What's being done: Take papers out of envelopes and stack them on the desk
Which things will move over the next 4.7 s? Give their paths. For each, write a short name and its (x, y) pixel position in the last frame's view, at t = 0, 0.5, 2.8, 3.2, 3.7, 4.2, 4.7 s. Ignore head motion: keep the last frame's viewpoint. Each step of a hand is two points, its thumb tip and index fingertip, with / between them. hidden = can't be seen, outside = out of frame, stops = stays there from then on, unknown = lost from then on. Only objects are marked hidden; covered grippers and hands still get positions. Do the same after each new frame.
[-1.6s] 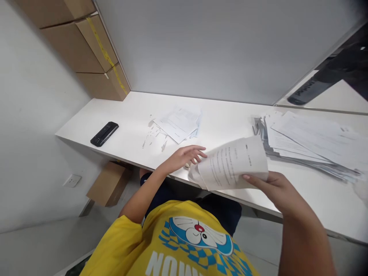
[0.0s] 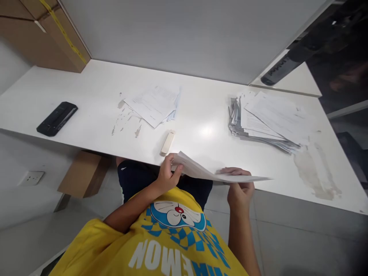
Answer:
printed paper sheets: (216, 173) (175, 178) (272, 116) stops
printed paper sheets: (152, 105) (152, 105) (157, 110) (160, 123) (171, 122) (173, 119) (178, 114)
left hand: (181, 165)/(180, 157) (147, 169)/(146, 175) (153, 129)/(162, 123) (164, 135)/(172, 132) (154, 126)/(153, 110) (162, 133)/(152, 111) (153, 125)/(158, 113)
right hand: (225, 173)/(232, 175) (195, 189)/(191, 183) (185, 119)/(179, 114) (177, 125)/(177, 118) (185, 124)/(186, 120) (187, 124)/(189, 120) (194, 121)/(196, 116)

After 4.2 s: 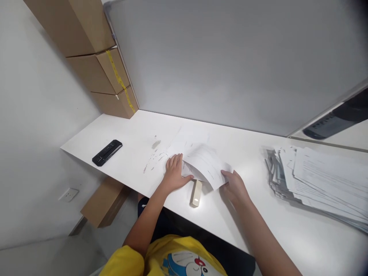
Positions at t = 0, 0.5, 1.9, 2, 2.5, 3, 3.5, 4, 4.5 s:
printed paper sheets: (206, 165) (211, 161) (211, 166) (213, 164) (212, 155) (212, 160) (213, 164) (214, 235) (221, 244)
left hand: (193, 176)/(184, 153) (184, 167)/(191, 157) (187, 154)/(182, 151) (186, 150)/(184, 151) (186, 148)/(184, 148) (184, 148)/(184, 150) (187, 153)/(184, 153) (173, 200)/(172, 195) (183, 204)/(191, 197)
right hand: (220, 171)/(222, 166) (228, 168)/(231, 163) (229, 161)/(228, 160) (234, 158)/(227, 157) (231, 162)/(231, 156) (228, 163)/(231, 159) (229, 166)/(229, 162) (244, 239)/(238, 223) (252, 245)/(245, 234)

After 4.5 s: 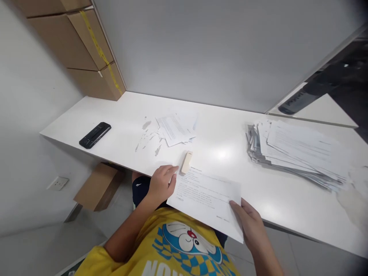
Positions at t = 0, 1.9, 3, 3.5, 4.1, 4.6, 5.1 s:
printed paper sheets: (206, 201) (304, 145) stops
paper sheets with logo cover page: (175, 128) (173, 124) (178, 127) (180, 127) (179, 123) (182, 130) (181, 127)
left hand: (173, 175)/(180, 168) (161, 133)/(164, 129) (169, 142)/(176, 135) (159, 136)/(162, 130) (161, 131)/(160, 127) (162, 136)/(160, 128) (160, 133)/(161, 134)
right hand: (230, 199)/(225, 195) (205, 137)/(205, 124) (187, 138)/(181, 138) (199, 133)/(205, 120) (202, 127)/(193, 126) (200, 131)/(199, 127) (199, 132)/(197, 131)

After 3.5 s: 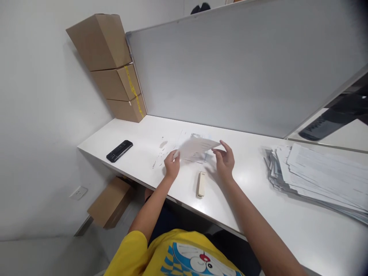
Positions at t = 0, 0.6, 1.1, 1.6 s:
right hand: (215, 153)/(221, 142) (218, 148)/(209, 147) (216, 152)/(215, 148) (215, 152)/(213, 151)

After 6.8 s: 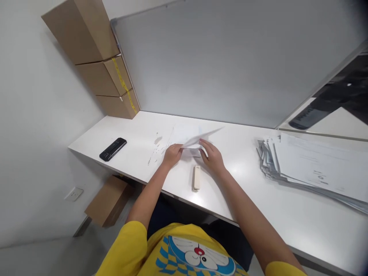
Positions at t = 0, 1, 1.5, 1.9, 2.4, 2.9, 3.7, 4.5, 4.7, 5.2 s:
blank white paper sheets: (198, 140) (193, 145) (192, 144) (194, 144) (194, 146) (189, 147) (197, 149) (228, 216) (229, 214) (230, 211)
left hand: (183, 147)/(183, 147) (172, 148)/(172, 145) (173, 145)/(173, 141) (173, 143)/(173, 145) (169, 141)/(171, 143) (162, 139)/(167, 144) (170, 138)/(167, 148) (191, 187)/(190, 190) (190, 186)/(195, 180) (194, 190)/(203, 186)
right hand: (202, 150)/(199, 141) (207, 148)/(208, 142) (208, 150)/(207, 148) (210, 148)/(211, 145) (209, 149)/(211, 147) (206, 150)/(208, 147) (221, 154)/(220, 155) (253, 216)/(252, 215) (255, 213)/(256, 215) (255, 212)/(253, 210)

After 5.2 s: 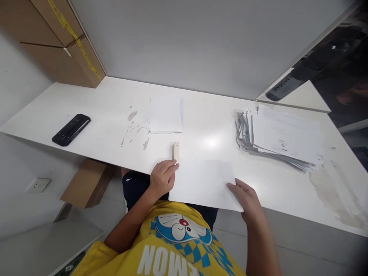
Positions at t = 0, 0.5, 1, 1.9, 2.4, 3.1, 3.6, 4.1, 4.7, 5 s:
blank white paper sheets: (204, 184) (204, 184) (205, 184) (206, 184) (237, 171) (300, 143) stops
white paper sheets with faint print: (166, 114) (166, 114) (166, 114) (166, 114) (166, 114) (155, 109) (168, 118) (171, 118) (155, 118) (156, 118)
left hand: (171, 171)/(181, 165) (171, 171)/(181, 166) (171, 171)/(181, 166) (173, 171)/(182, 167) (162, 128)/(159, 119) (136, 118)/(142, 123) (165, 134)/(166, 129) (154, 122)/(156, 121) (140, 116)/(143, 115) (150, 120)/(145, 115)

